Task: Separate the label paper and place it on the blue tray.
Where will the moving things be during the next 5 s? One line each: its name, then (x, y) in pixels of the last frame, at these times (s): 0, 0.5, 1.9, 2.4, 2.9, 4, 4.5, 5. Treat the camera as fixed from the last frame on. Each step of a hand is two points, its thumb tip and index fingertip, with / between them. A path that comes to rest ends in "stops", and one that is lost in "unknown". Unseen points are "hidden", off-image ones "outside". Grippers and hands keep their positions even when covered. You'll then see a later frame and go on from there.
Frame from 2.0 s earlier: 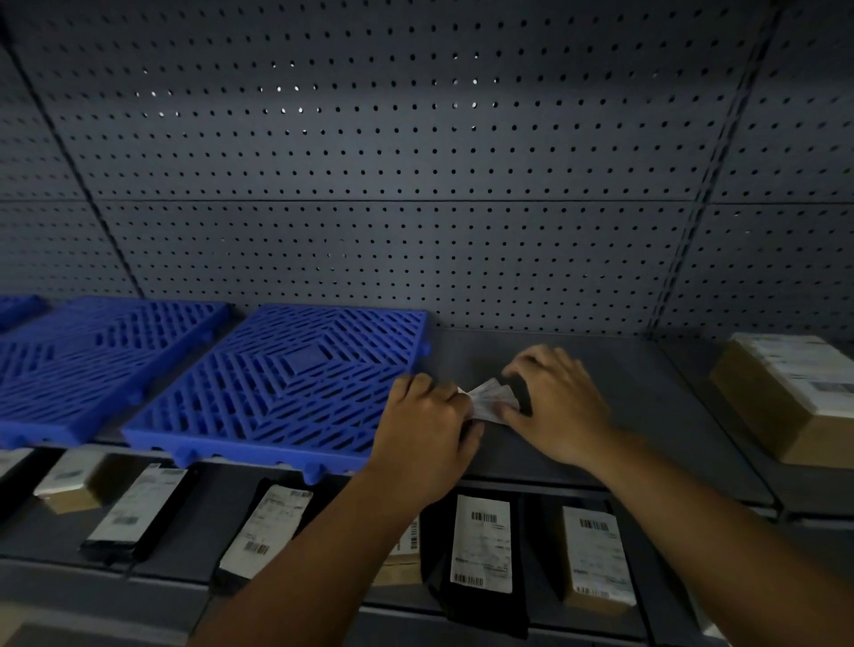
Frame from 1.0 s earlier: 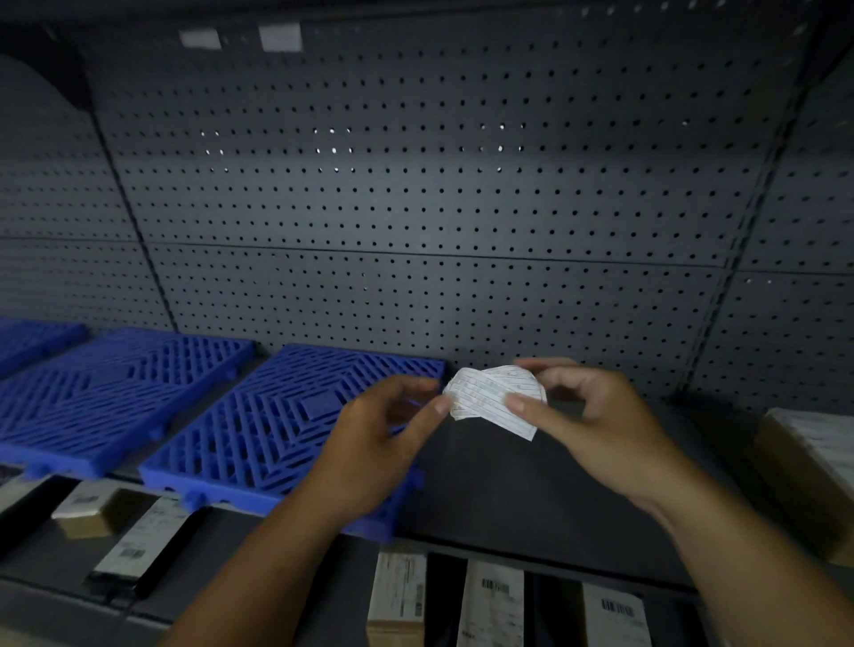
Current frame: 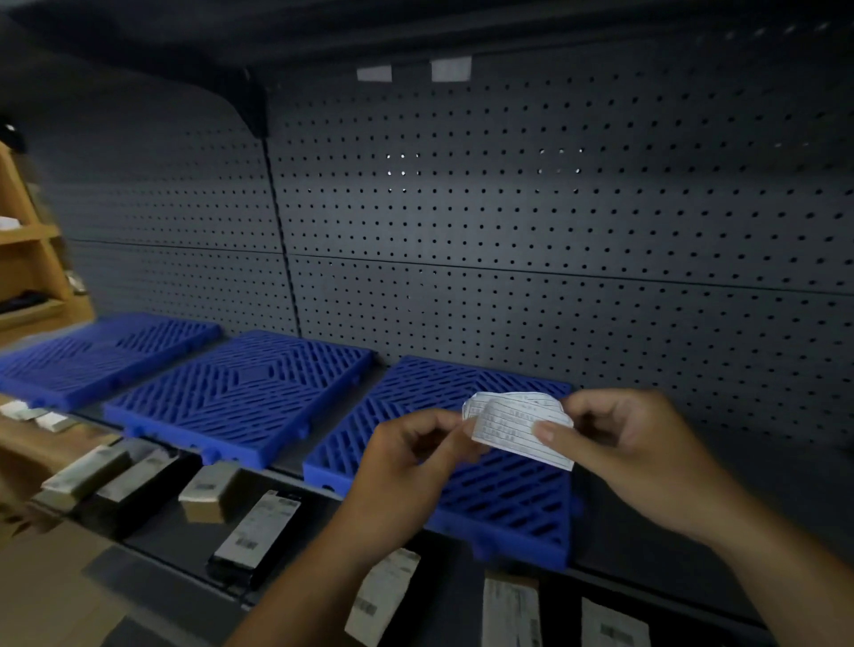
white paper label (last of the bunch): (519, 424) (374, 384) (370, 377) (225, 346) (138, 322) (33, 329) (21, 362) (6, 352)
white paper label: hidden hidden hidden (255, 364) (180, 400) (173, 394) stops
left hand: (463, 419)/(481, 437) (361, 386)/(372, 408) (352, 376)/(363, 396) (226, 354)/(232, 373) (139, 328)/(141, 345) (38, 331)/(44, 343) (16, 361)/(39, 350) (22, 332)/(44, 330)
right hand: (531, 429)/(551, 449) (405, 407)/(415, 413) (412, 396)/(422, 390) (243, 355)/(260, 359) (192, 395)/(201, 400) (51, 322)/(63, 329) (57, 362)/(53, 363) (50, 339)/(68, 342)

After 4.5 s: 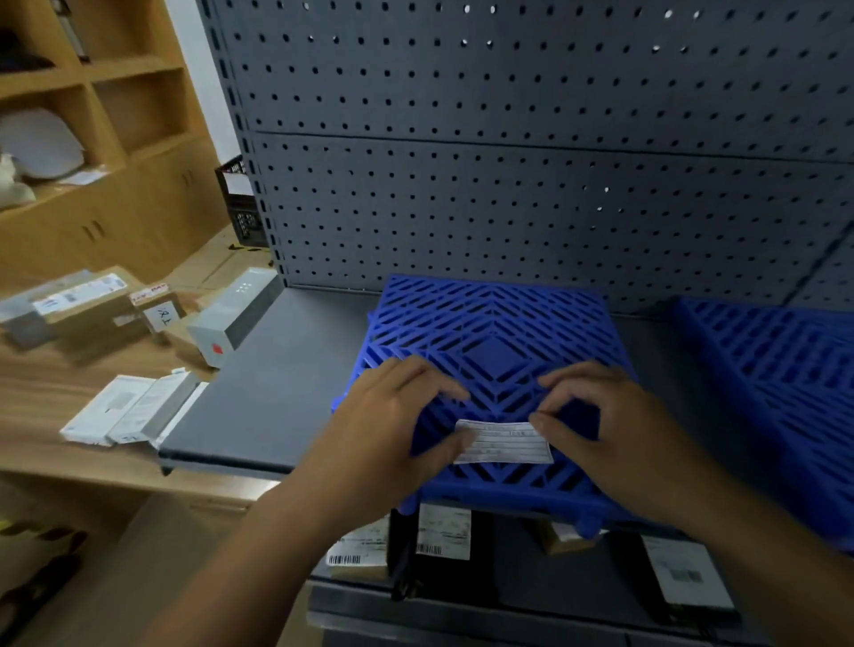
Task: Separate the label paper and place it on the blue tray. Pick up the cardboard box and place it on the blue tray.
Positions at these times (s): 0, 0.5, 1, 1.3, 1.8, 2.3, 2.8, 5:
left hand: (471, 437)/(464, 397) (582, 394)/(572, 374) outside unknown
right hand: (532, 420)/(537, 425) (683, 406)/(674, 399) outside unknown

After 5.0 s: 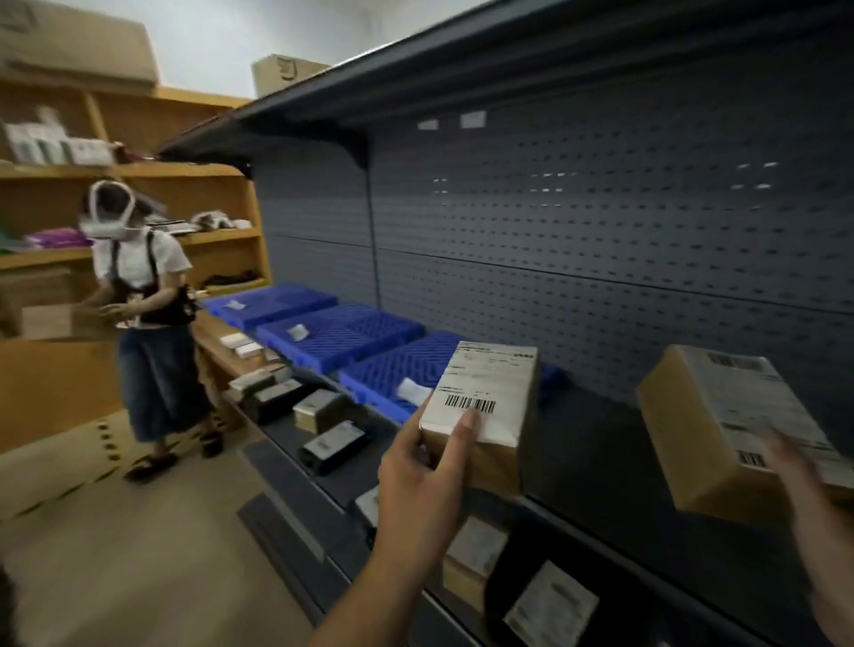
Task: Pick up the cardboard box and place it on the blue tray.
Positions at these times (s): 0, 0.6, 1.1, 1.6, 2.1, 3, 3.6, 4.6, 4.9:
brown cardboard box with shipping label: hidden hidden (245, 295) (221, 274) (230, 260) (238, 271) (240, 273) hidden hidden
brown cardboard box with shipping label: hidden hidden (314, 284) (266, 267) (264, 257) (258, 270) (261, 279) hidden hidden

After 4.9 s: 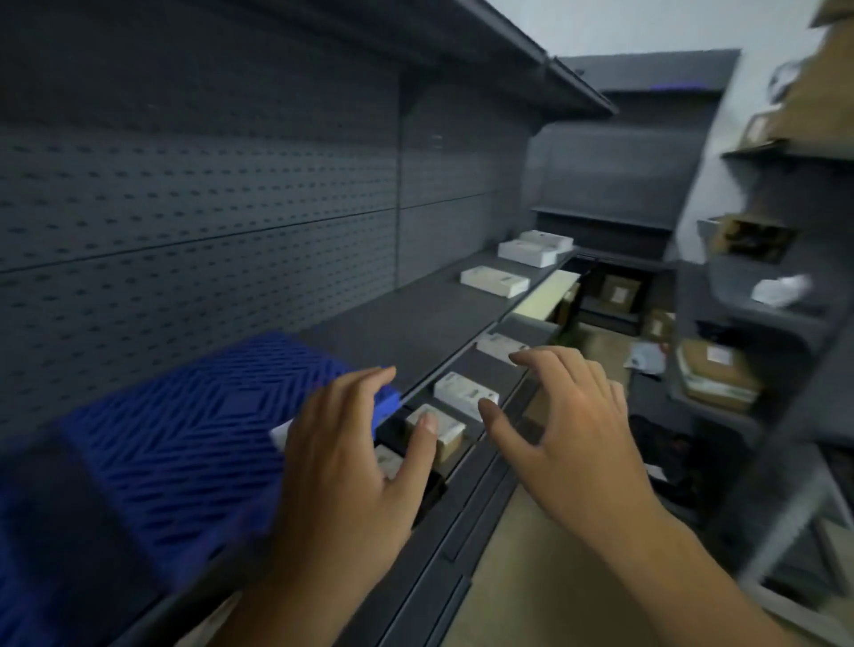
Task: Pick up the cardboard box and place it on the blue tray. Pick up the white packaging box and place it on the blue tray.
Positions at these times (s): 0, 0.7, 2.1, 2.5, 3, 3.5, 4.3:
flat cream-white packaging box: (494, 280) (494, 280) (498, 281) (506, 270) (510, 263) (550, 345) outside
white packaging box with barcodes and red stripe: (526, 252) (526, 252) (528, 254) (536, 241) (513, 243) (464, 299) (107, 444)
left hand: (441, 411)/(411, 362) (559, 282)/(542, 263) (521, 274)/(490, 286) (527, 269)/(505, 272) (532, 263)/(518, 265) (583, 336)/(569, 355) outside
right hand: (492, 399)/(513, 360) (592, 287)/(600, 273) (541, 249)/(544, 257) (547, 248)/(546, 245) (538, 237)/(529, 237) (516, 287)/(506, 289) (209, 406)/(201, 405)

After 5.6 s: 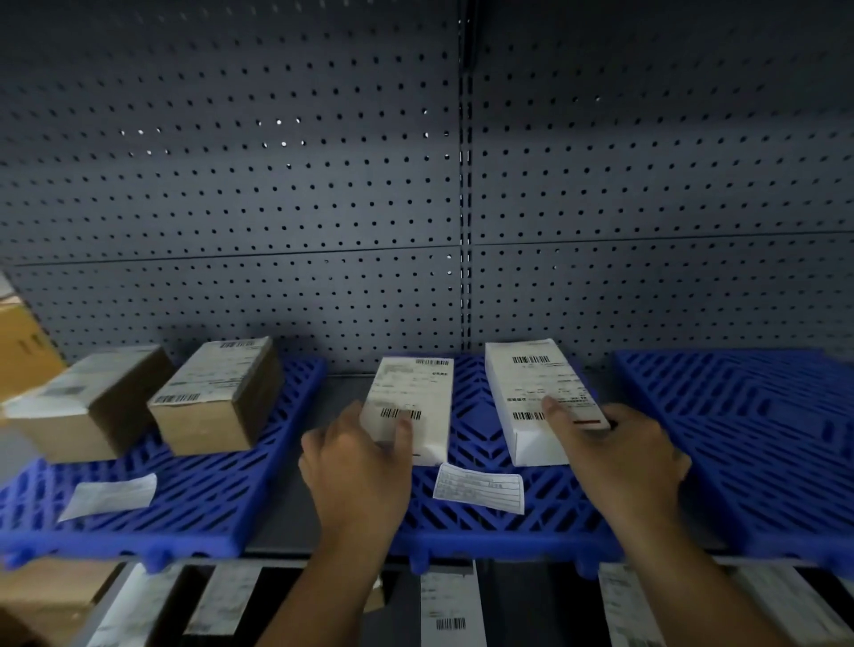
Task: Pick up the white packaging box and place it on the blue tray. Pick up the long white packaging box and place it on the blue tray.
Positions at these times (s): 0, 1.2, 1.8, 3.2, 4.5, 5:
left hand: (407, 417)/(376, 411) outside unknown
right hand: (551, 397)/(574, 422) outside unknown

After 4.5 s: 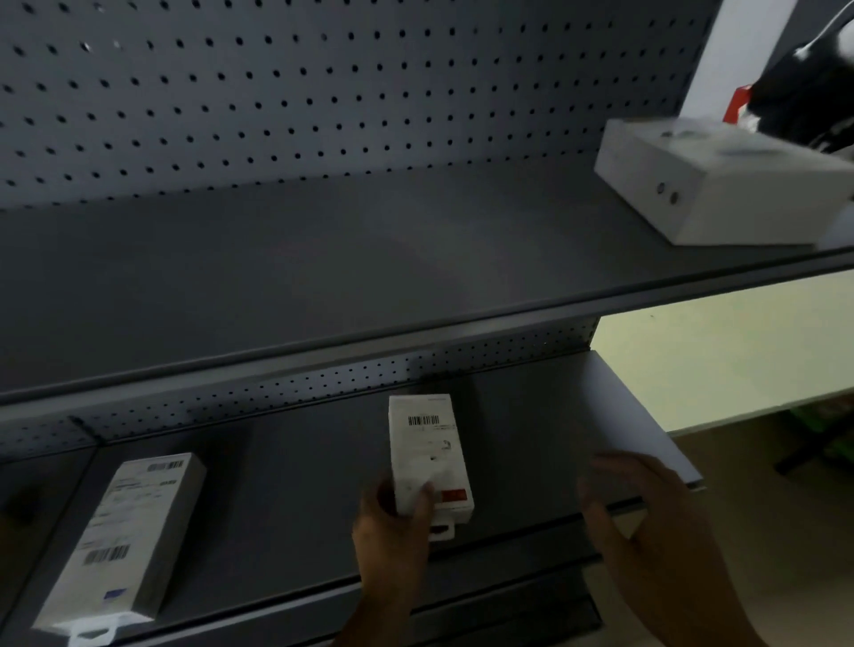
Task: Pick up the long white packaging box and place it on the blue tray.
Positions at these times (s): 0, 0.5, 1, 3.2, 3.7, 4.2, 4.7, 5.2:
long white box with hang tab: (430, 456) (481, 535) (695, 383) hidden hidden hidden hidden hidden
long white box with product picture: (721, 177) (721, 177) (694, 173) hidden hidden hidden hidden hidden
left hand: (438, 490)/(407, 479) (364, 583)/(361, 565) unknown

